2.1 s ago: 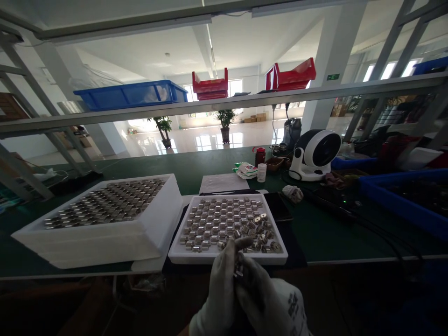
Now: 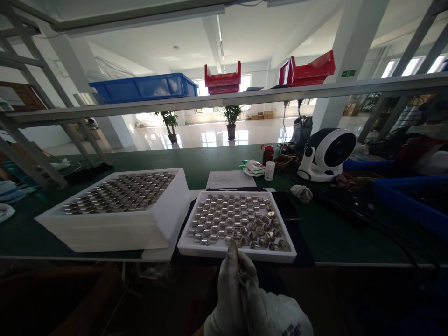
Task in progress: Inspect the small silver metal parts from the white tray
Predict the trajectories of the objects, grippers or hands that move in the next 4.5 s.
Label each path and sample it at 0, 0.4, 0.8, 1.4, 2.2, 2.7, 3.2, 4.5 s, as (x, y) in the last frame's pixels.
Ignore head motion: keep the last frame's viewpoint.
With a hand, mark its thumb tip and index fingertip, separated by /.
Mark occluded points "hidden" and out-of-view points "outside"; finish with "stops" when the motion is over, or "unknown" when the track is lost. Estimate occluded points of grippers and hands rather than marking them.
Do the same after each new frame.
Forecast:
small silver metal part: (242, 276) (249, 274) (242, 272) (252, 264) hidden hidden hidden hidden
small silver metal part: hidden hidden hidden hidden (247, 193) (247, 258) (247, 268) (245, 273)
right hand: (253, 289)/(245, 280) (249, 285)/(236, 260) unknown

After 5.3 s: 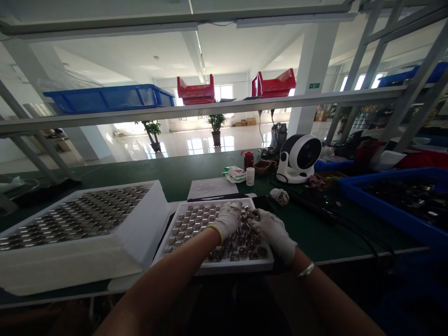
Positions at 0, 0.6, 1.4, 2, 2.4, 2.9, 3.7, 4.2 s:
small silver metal part: hidden (219, 254) (222, 280) (219, 281) (216, 288) (232, 227) hidden hidden
left hand: (244, 214)/(244, 209) (225, 242)/(230, 231) (216, 264)/(226, 242) (223, 276)/(212, 246) (205, 259)/(228, 276) (235, 224)/(239, 216) (241, 214)/(243, 203) (244, 210)/(245, 203)
right hand: (247, 220)/(251, 218) (242, 240)/(235, 243) (230, 291)/(225, 275) (234, 289)/(223, 284) (222, 304)/(214, 293) (248, 238)/(246, 229) (262, 229)/(259, 225) (263, 238)/(259, 232)

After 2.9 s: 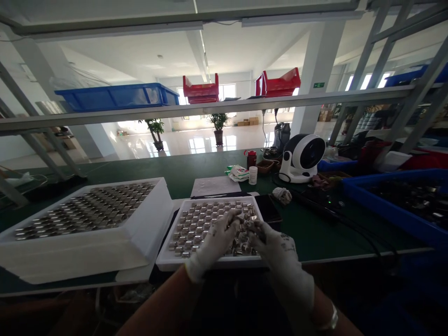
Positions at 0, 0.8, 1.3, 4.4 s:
small silver metal part: hidden hidden (241, 199) (225, 282)
left hand: (239, 219)/(243, 212) (244, 210)/(246, 201) (248, 207)/(248, 200) (211, 255)/(233, 265)
right hand: (251, 233)/(250, 225) (265, 225)/(262, 221) (266, 233)/(263, 228) (230, 301)/(224, 273)

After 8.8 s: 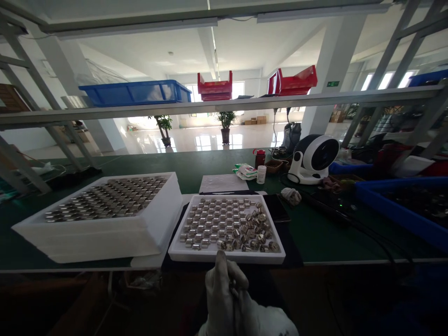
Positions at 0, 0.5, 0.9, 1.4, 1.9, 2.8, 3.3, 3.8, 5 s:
small silver metal part: (233, 287) (256, 224) hidden hidden hidden hidden hidden hidden hidden
small silver metal part: hidden hidden hidden (234, 215) (224, 277) (235, 275) (226, 283) (233, 271) hidden
left hand: (223, 254)/(240, 287) (251, 214)/(256, 208) (257, 207)/(255, 200) (237, 203)/(241, 197) (216, 250)/(237, 254) (224, 256)/(240, 241) (214, 252)/(242, 274) (223, 249)/(244, 258) (243, 193)/(247, 191)

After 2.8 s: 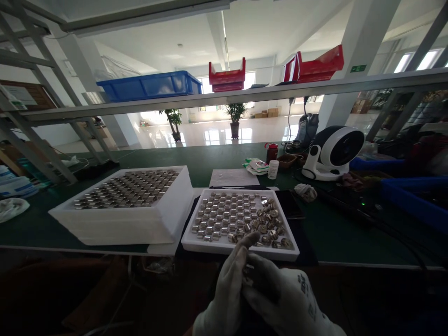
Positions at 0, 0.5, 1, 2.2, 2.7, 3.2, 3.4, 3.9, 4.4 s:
small silver metal part: (248, 271) (239, 277) (246, 266) hidden hidden hidden hidden hidden hidden
small silver metal part: hidden hidden hidden (250, 199) (240, 269) (242, 268) (249, 266) (240, 272) (243, 266)
left hand: (237, 251)/(253, 237) (226, 246)/(254, 270) (235, 244)/(256, 255) (256, 189)/(259, 187) (232, 234)/(252, 253) (240, 242)/(250, 235) (236, 245)/(253, 239) (233, 240)/(259, 268) (228, 241)/(252, 254)
right hand: (250, 290)/(242, 261) (256, 280)/(247, 290) unknown

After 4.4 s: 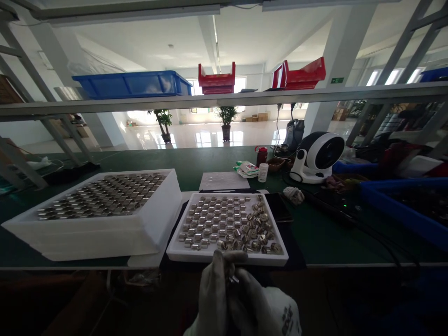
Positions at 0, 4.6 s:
left hand: (217, 248)/(241, 260) (211, 258)/(231, 260)
right hand: (235, 293)/(230, 266) (226, 297)/(219, 270)

